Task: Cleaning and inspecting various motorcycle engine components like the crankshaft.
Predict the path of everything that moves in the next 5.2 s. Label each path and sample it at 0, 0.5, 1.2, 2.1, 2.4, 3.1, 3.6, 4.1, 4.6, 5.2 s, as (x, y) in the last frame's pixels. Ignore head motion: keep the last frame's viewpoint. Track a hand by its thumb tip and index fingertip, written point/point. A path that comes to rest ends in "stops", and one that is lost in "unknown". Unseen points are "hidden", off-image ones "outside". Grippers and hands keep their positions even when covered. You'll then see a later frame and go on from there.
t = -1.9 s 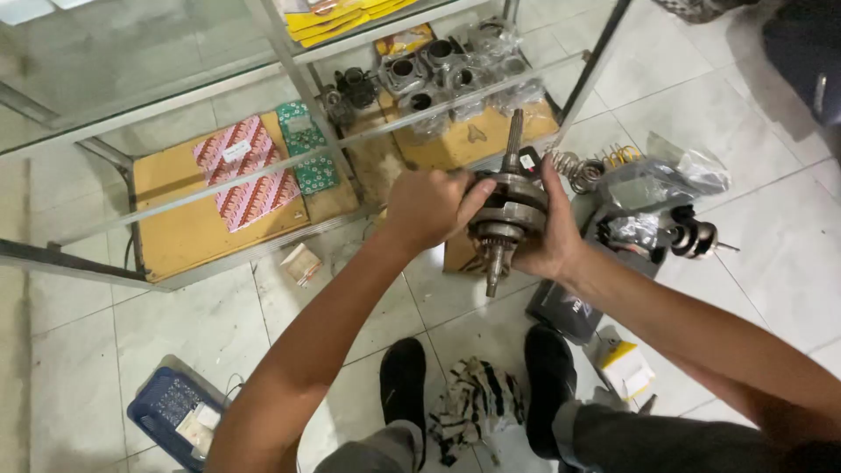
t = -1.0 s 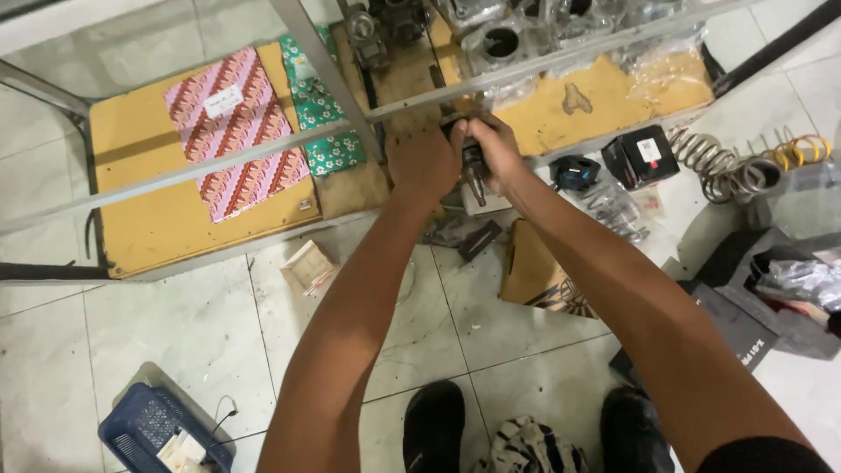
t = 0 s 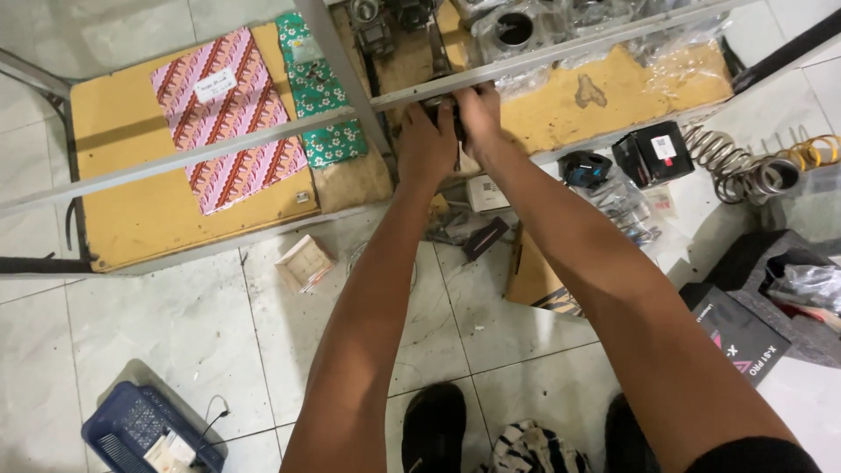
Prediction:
steel crankshaft with bearings: (447, 110) (443, 116) (445, 111) (437, 101) (437, 106) (417, 173) stops
grey metal carburetor: (369, 24) (369, 24) (369, 24) (369, 24) (369, 24) (369, 24) (363, 24) (369, 45) (367, 61) (364, 149)
left hand: (445, 103)/(409, 103) (446, 122)/(443, 137) (444, 110)/(426, 98) (428, 120)/(413, 100) (425, 127)/(405, 103) (295, 155)/(308, 164) (381, 82)/(326, 46) (372, 74)/(358, 44) (380, 80)/(350, 53) (310, 271)/(307, 275)
right hand: (454, 82)/(451, 77) (437, 89)/(453, 79) (445, 76)/(459, 70) (428, 103)/(449, 86) (447, 101)/(467, 82) (457, 114)/(456, 118) (399, 66)/(412, 37) (385, 94)/(403, 84) (392, 93)/(409, 82) (465, 276)/(474, 251)

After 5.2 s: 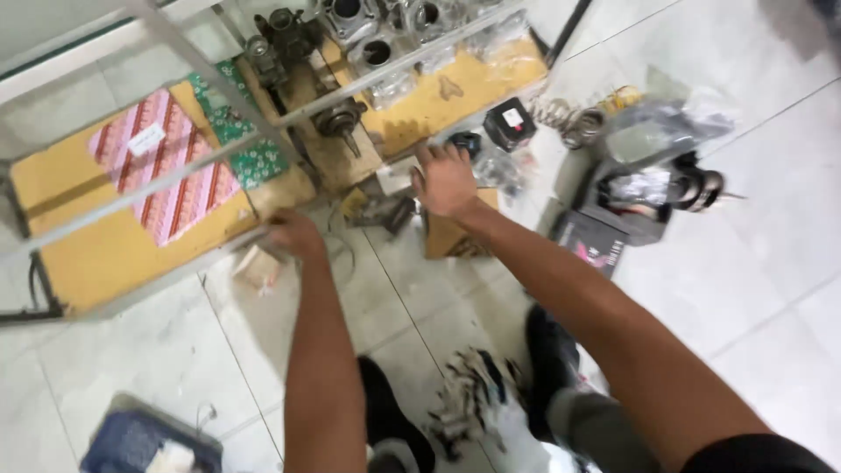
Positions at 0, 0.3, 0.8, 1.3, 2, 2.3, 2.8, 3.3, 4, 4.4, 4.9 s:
steel crankshaft with long splined shaft: hidden hidden outside outside (710, 377) (702, 389) outside (546, 472) (561, 372) (556, 322) (483, 429)
black and white striped rag: (473, 398) (473, 398) (486, 312) (482, 288) stops
dark red air grinder: hidden hidden (579, 381) (579, 381) (611, 375) (607, 396) (631, 461) stops
left hand: (279, 207)/(278, 212) (435, 265)/(418, 257) (461, 311)/(447, 297) (607, 282)/(604, 270) (650, 351)/(646, 343) (645, 367)/(642, 350) outside outside outside (559, 448)/(484, 458) outside
right hand: (414, 175)/(420, 153) (472, 266)/(469, 242) (694, 414)/(704, 347) outside (652, 391)/(659, 390) (654, 391)/(654, 393) outside outside (576, 417)/(568, 384) (581, 342)/(595, 312) (498, 466)/(501, 432)

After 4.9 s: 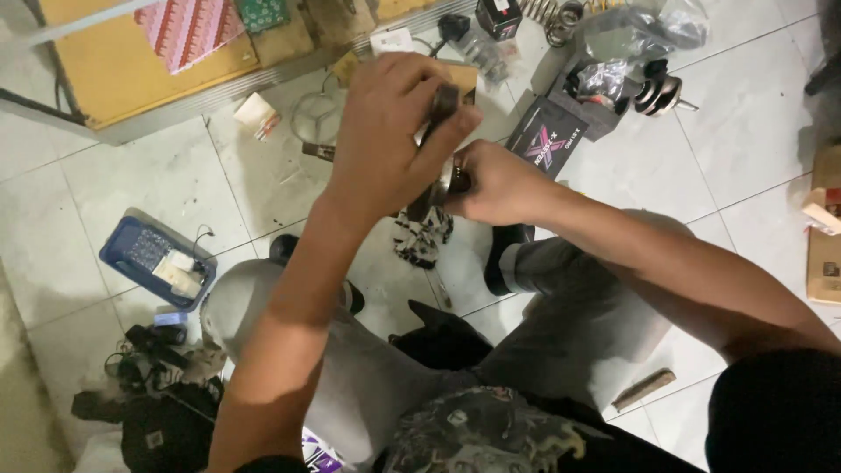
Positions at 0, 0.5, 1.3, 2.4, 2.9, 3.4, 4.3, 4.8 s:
steel crankshaft with long splined shaft: (436, 164) (417, 150) (388, 162) (374, 178) (394, 220) (402, 220) (392, 214) (375, 214)
small cleaning brush: (440, 289) (440, 289) (440, 289) hidden (562, 183) (564, 116) (486, 258) (499, 254)
left hand: (477, 116)/(443, 100) (446, 188)/(401, 99) (349, 167)/(367, 156) (292, 200)/(367, 140) (310, 231)/(387, 180) (330, 230)/(397, 186) (330, 227)/(383, 186) (306, 241)/(367, 182)
right hand: (446, 207)/(448, 193) (440, 212)/(441, 201) (412, 210)/(426, 194) (460, 168)/(461, 167) (463, 208)/(477, 186) (471, 157)/(475, 157) (414, 318)/(407, 302) (429, 302)/(429, 297)

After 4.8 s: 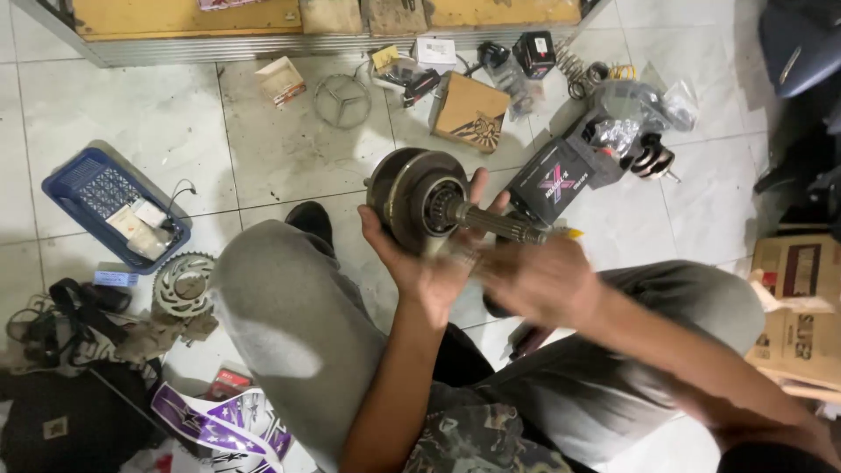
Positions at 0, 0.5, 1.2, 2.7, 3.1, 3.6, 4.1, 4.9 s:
steel crankshaft with long splined shaft: (418, 200) (424, 204) (434, 210) (445, 207) (444, 211) (446, 210) (442, 208) (425, 206)
small cleaning brush: (493, 269) (508, 251) (537, 221) (557, 197) (549, 256) (543, 258) (553, 245) (563, 179)
left hand: (354, 209)/(429, 164) (354, 211)/(442, 169) (368, 218)/(438, 169) (423, 222)/(429, 177) (423, 227)/(427, 180) (425, 227)/(431, 177) (408, 223)/(431, 177) (370, 215)/(423, 171)
right hand: (484, 288)/(490, 282) (514, 258)/(522, 251) (540, 231)/(546, 219) (550, 214)/(551, 218) (525, 271)/(530, 263) (546, 256)/(549, 260) (551, 237)/(553, 235) (549, 194)/(553, 188)

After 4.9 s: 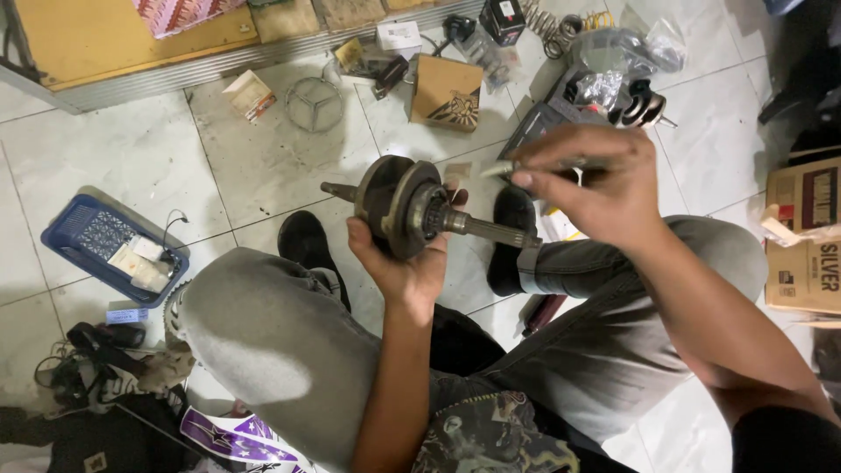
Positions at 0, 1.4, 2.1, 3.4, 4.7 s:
steel crankshaft with long splined shaft: (402, 206) (451, 234) (451, 231) stops
small cleaning brush: (532, 166) (523, 209) (535, 196) (529, 218) (512, 221)
left hand: (346, 222)/(398, 170) (415, 262)/(438, 188) (419, 256)/(439, 188) (417, 258)/(435, 188) (409, 260)/(431, 188)
right hand: (520, 182)/(524, 176) (538, 192)/(541, 198) (520, 206)/(518, 207) (512, 230)/(508, 224) (515, 216)/(515, 210)

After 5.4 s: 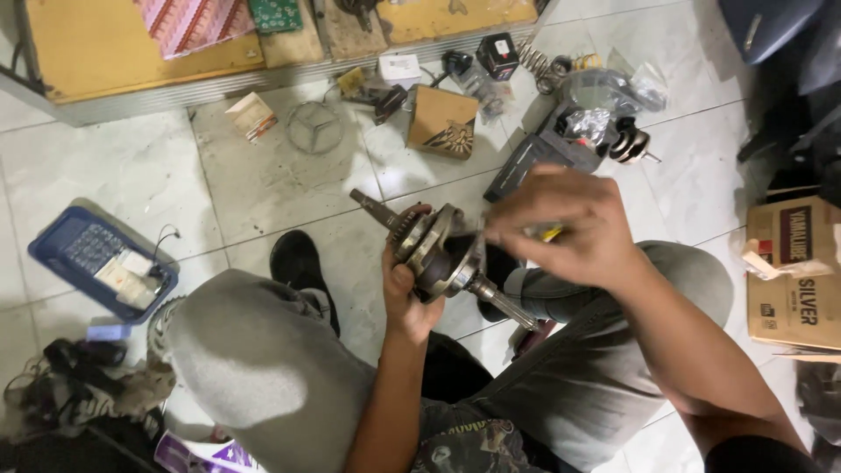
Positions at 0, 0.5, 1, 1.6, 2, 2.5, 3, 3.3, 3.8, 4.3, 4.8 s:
steel crankshaft with long splined shaft: (436, 251) (434, 254) (453, 261) (448, 256) (449, 254) (453, 259) (453, 257) (451, 255) (446, 254) (448, 256) (457, 269)
small cleaning brush: (506, 233) (518, 239) (540, 239) (529, 238) (516, 265) (534, 235) (540, 226) (532, 219) (523, 250) (524, 227) (523, 231)
left hand: (398, 277)/(426, 210) (421, 286)/(420, 212) (465, 301)/(447, 220) (461, 287)/(440, 217) (462, 288)/(441, 217) (462, 292)/(443, 220) (459, 291)/(441, 218) (456, 289)/(438, 216) (453, 287)/(436, 215) (453, 288)/(438, 218) (449, 306)/(458, 231)
right hand: (495, 249)/(494, 242) (524, 228)/(530, 221) (541, 229)/(537, 225) (527, 220)/(530, 215) (531, 275)/(533, 268) (530, 221)/(528, 220) (519, 248)/(512, 239) (518, 238)/(517, 230) (530, 259)/(532, 248) (530, 205)/(531, 201) (526, 260)/(522, 256)

